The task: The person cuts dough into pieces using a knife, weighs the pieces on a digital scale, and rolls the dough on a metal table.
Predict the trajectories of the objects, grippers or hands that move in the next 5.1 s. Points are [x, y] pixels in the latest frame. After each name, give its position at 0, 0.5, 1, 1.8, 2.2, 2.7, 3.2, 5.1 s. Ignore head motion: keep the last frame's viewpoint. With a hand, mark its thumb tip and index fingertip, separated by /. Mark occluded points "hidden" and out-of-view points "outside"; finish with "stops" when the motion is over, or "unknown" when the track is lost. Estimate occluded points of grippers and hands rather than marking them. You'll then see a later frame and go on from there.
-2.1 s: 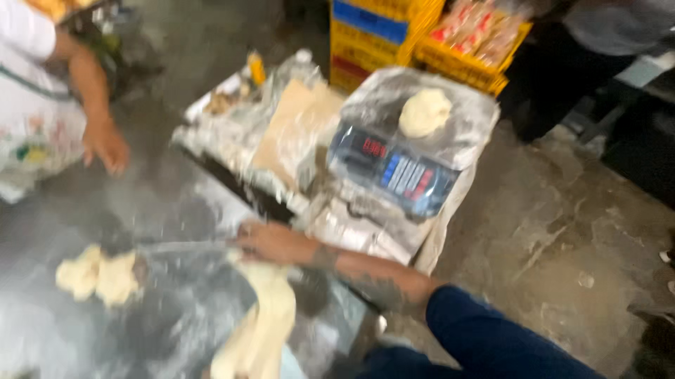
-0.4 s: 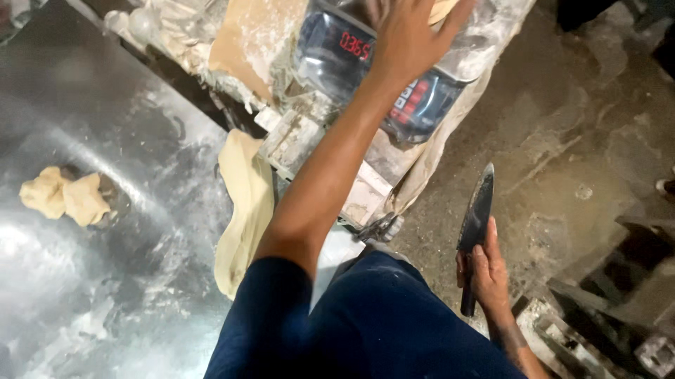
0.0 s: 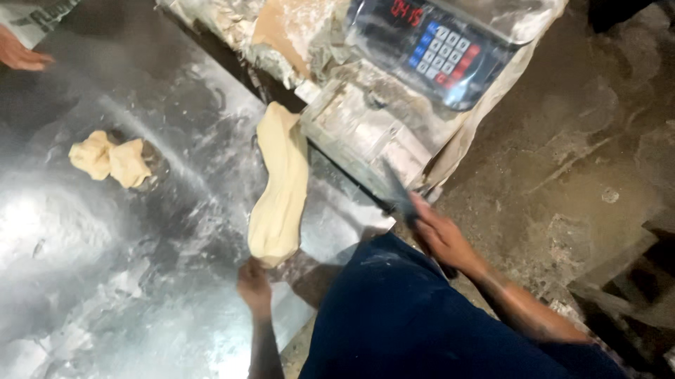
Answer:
large kitchen knife: [406, 205] [264, 241] [440, 115] [509, 39] [602, 135] [466, 124] outside [543, 231]
long strip of dough: [280, 187] [284, 162] [253, 182] [253, 182] [268, 171] [234, 190] stops
lump of pale dough: hidden hidden hidden hidden hidden outside outside [226, 97]
left hand: [256, 253]/[252, 250] [263, 246]/[260, 246] [354, 113]/[352, 101] [348, 3]/outside [263, 214]/[260, 205] [340, 104]/[339, 91] outside [222, 98]/[190, 88]
right hand: [420, 226]/[416, 198] [294, 259]/[268, 237] [450, 144]/[447, 93] [531, 46]/outside [600, 163]/[644, 82] [493, 156]/[487, 132] outside [569, 196]/[526, 211]

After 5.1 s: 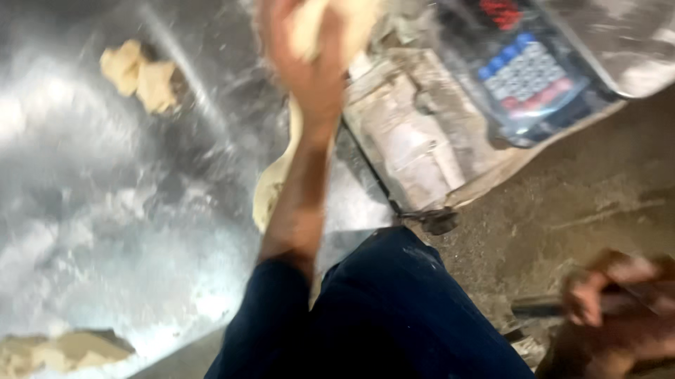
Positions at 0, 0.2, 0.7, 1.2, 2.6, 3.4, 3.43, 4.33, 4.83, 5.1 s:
large kitchen knife: [591, 305] [497, 158] [294, 143] [403, 189] [297, 159] [585, 223] [581, 218] [289, 110] [442, 173] [492, 193]
long strip of dough: [281, 174] [281, 174] [315, 80] [331, 89] [343, 86] [331, 89] [331, 89] [329, 58] [352, 58] [352, 58]
lump of pale dough: [332, 26] [254, 60] [241, 51] stops
lump of pale dough: hidden hidden [313, 152] [246, 162] hidden outside outside [180, 75] stops
lump of pale dough: hidden hidden hidden hidden hidden hidden hidden [308, 127] [343, 119] [434, 76]
left hand: [331, 26]/[305, 3] [270, 73]/[226, 53] [302, 161]/[285, 146] [243, 162]/[224, 150] [291, 143]/[287, 140] outside outside [314, 140]/[298, 124] [336, 126]/[314, 95] unknown
right hand: [644, 288]/[583, 278] [472, 190]/[455, 198] [311, 159]/[292, 139] [415, 216]/[409, 185] [316, 187]/[304, 158] [551, 240]/[605, 223] [553, 240]/[608, 222] [314, 126]/[296, 111] [452, 214]/[456, 181] [495, 233]/[512, 198]

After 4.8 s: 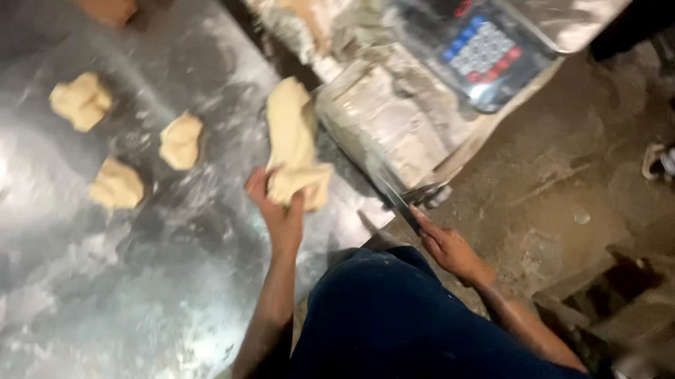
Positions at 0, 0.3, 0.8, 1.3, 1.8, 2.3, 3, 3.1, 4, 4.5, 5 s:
large kitchen knife: [401, 205] [448, 210] [461, 221] [275, 194] [377, 220] [486, 214] [286, 210] [276, 211] [522, 176] [387, 171] [269, 160]
long strip of dough: [290, 126] [290, 126] [290, 126] [280, 124] [287, 149] [287, 149] [282, 141] [286, 133] [281, 145] [281, 145] [276, 123]
lump of pale dough: [301, 184] [370, 130] [527, 5] [537, 3] outside outside hidden hidden outside [62, 133] [4, 151]
right hand: [422, 238]/[415, 208] [463, 244]/[466, 211] [464, 246]/[468, 215] [274, 202]/[259, 182] [396, 246]/[383, 217] [486, 236]/[495, 207] [312, 229]/[295, 203] [291, 228]/[275, 203] [508, 205]/[530, 179] [399, 192]/[391, 166] [290, 166]/[267, 153]

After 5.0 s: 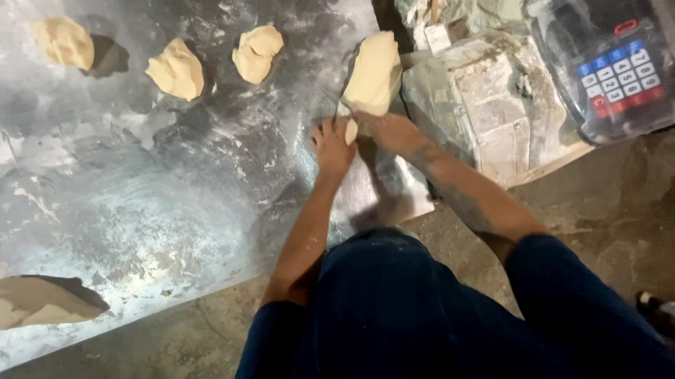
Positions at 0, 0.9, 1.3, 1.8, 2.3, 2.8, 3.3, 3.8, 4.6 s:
large kitchen knife: [359, 114] [516, 223] [523, 244] [403, 138] [532, 202] outside outside outside outside
long strip of dough: [372, 76] [630, 68] [630, 68] [413, 63] [399, 95] stops
lump of pale dough: [349, 130] [669, 27] [669, 48] [669, 48] [669, 48] [669, 48] [669, 48] outside outside
left hand: [352, 144]/[344, 119] outside [443, 41]/[434, 14] [362, 95]/[356, 93] [447, 128]/[441, 109] outside [574, 7]/outside [415, 115]/[416, 105] outside
right hand: [377, 130]/[360, 106] [514, 258]/[530, 231] [513, 270]/[532, 248] [404, 165]/[406, 129] [515, 216]/[545, 181] outside outside outside outside

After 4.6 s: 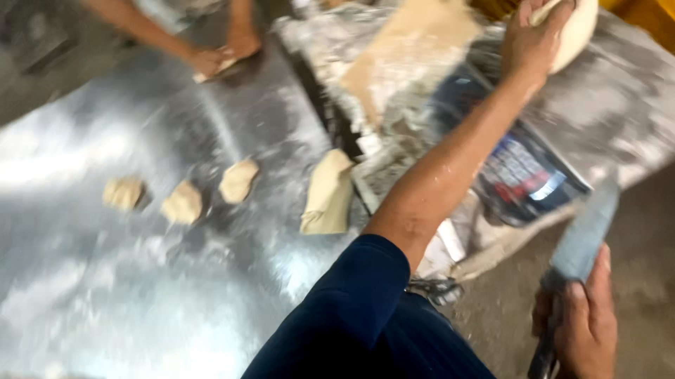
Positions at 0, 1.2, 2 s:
large kitchen knife: [575, 258] [367, 254] [323, 211]
long strip of dough: [328, 194] [316, 181] [324, 176]
lump of pale dough: [567, 29] [104, 120] hidden
left hand: [582, 14]/[561, 6] [308, 211]/[302, 184] [300, 235]/[288, 225]
right hand: [570, 291]/[599, 250] [372, 264]/[371, 227] [346, 229]/[330, 213]

